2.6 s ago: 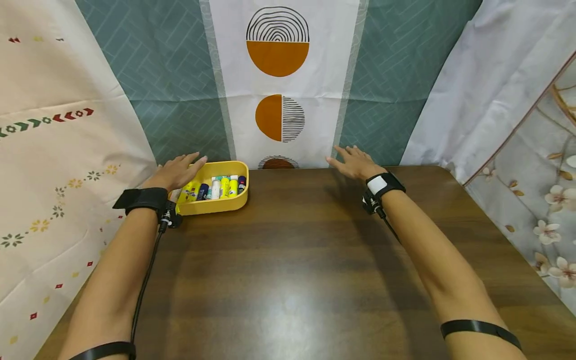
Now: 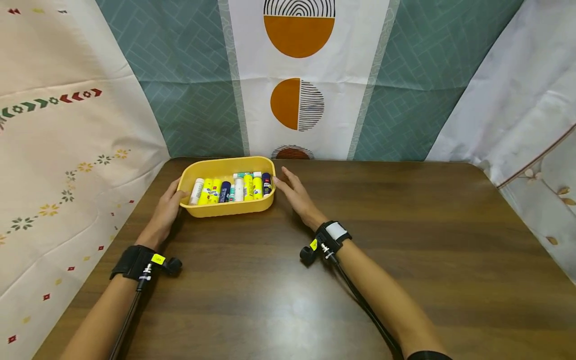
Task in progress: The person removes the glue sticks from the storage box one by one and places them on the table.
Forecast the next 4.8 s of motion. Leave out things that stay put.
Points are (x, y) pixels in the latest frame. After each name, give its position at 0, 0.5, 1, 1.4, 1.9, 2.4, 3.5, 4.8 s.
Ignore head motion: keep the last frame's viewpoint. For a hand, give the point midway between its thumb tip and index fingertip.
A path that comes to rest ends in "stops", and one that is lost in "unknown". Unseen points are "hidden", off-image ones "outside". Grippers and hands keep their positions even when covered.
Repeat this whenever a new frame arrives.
yellow plastic storage box: (227, 187) (235, 191) (255, 204) (280, 218) (298, 222) stops
white glue stick: (239, 190) (248, 195) (266, 209) (290, 225) (306, 231) stops
yellow glue stick: (248, 187) (257, 191) (276, 205) (300, 222) (316, 226) stops
yellow glue stick: (257, 188) (266, 193) (286, 208) (310, 226) (326, 230) stops
left hand: (181, 182) (189, 187) (209, 202) (230, 212) (246, 213) stops
right hand: (276, 172) (276, 181) (298, 198) (325, 215) (340, 219) (343, 223) (345, 218) (341, 218)

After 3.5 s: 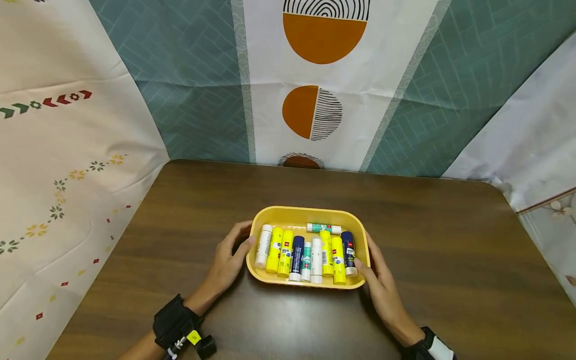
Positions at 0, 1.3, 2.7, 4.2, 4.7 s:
right hand: (359, 246) (355, 246) (354, 242) (304, 250) (305, 248)

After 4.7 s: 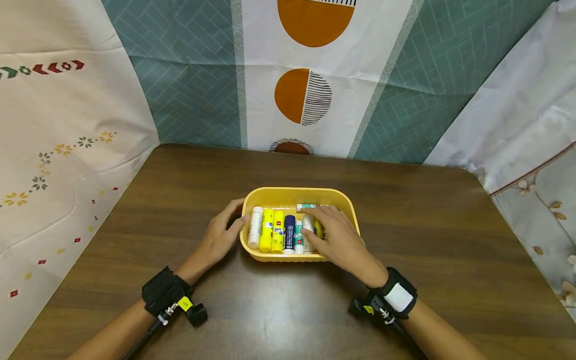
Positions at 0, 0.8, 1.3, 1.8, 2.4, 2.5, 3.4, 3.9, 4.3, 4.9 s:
white glue stick: (308, 234) (308, 234) (314, 233) (318, 232) (344, 216) (349, 215) (373, 218) (366, 229) (367, 238) (371, 238)
right hand: (298, 222) (299, 222) (303, 218) (308, 212) (333, 194) (338, 192) (361, 195) (353, 207) stops

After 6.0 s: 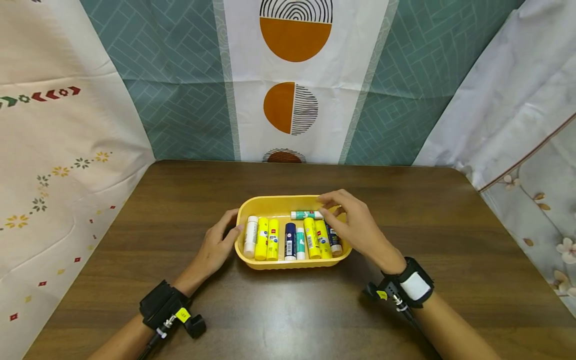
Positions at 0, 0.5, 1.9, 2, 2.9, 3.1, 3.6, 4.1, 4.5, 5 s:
yellow glue stick: (311, 238) (311, 238) (311, 238) (311, 238) (311, 243) (313, 242) (335, 223) (363, 219) (367, 224) (372, 227)
right hand: (317, 208) (301, 226) (302, 229) (302, 229) (303, 232) (304, 230) (328, 207) (354, 203) (357, 210) (359, 214)

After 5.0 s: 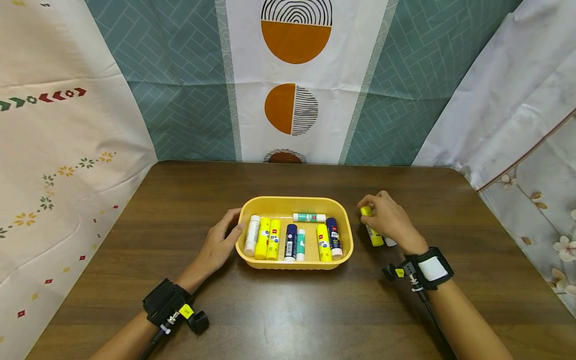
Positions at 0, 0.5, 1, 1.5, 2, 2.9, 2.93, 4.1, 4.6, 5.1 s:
right hand: (359, 213) (363, 214) (346, 208) (320, 221) (308, 236) stops

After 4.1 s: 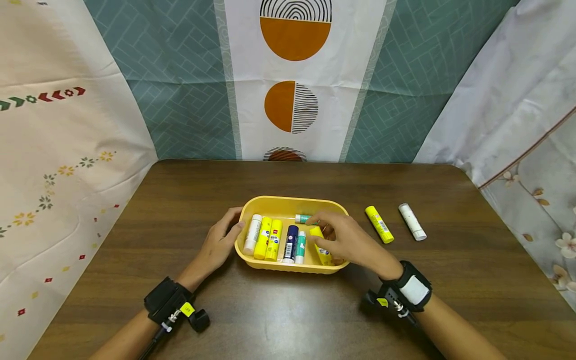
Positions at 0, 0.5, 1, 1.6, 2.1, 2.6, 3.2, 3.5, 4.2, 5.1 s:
yellow glue stick: (320, 245) (319, 244) (321, 242) (330, 235) (351, 217) (362, 221) (367, 224) (370, 226) (385, 225) (385, 225)
right hand: (307, 234) (306, 236) (308, 233) (316, 222) (339, 203) (351, 204) (356, 210) (359, 211) (355, 203) (316, 232)

